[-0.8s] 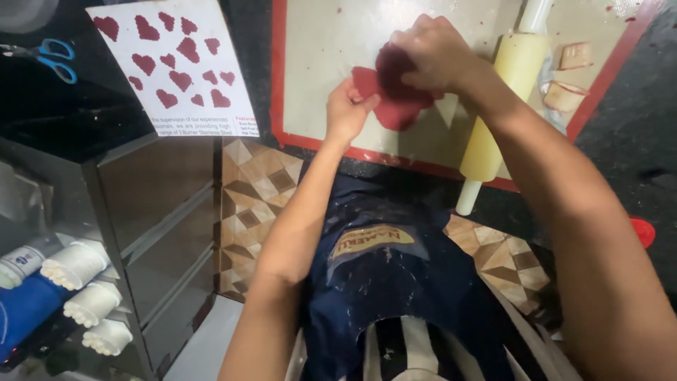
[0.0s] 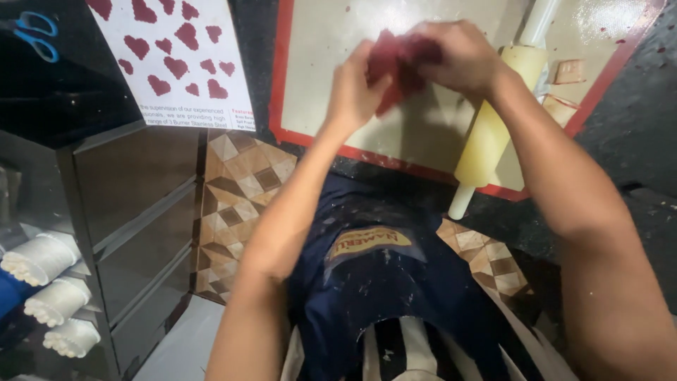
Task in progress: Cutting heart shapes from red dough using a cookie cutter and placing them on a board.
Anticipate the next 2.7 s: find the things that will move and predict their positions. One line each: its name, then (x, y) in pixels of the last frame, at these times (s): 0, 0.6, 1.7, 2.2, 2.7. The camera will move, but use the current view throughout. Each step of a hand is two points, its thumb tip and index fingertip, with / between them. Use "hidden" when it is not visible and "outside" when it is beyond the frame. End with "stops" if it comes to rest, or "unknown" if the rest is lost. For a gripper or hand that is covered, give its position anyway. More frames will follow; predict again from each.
yellow rolling pin with white handles: (499, 116) (495, 88) (295, 65) (263, 57) (241, 63)
large piece of red dough: (400, 57) (350, 61) (266, 45) stops
left hand: (391, 75)/(385, 43) (361, 109)/(350, 66) outside unknown
right hand: (423, 78)/(403, 53) (428, 133)/(425, 108) (289, 119)/(315, 99) (273, 96)/(290, 81) (276, 118)/(286, 91)

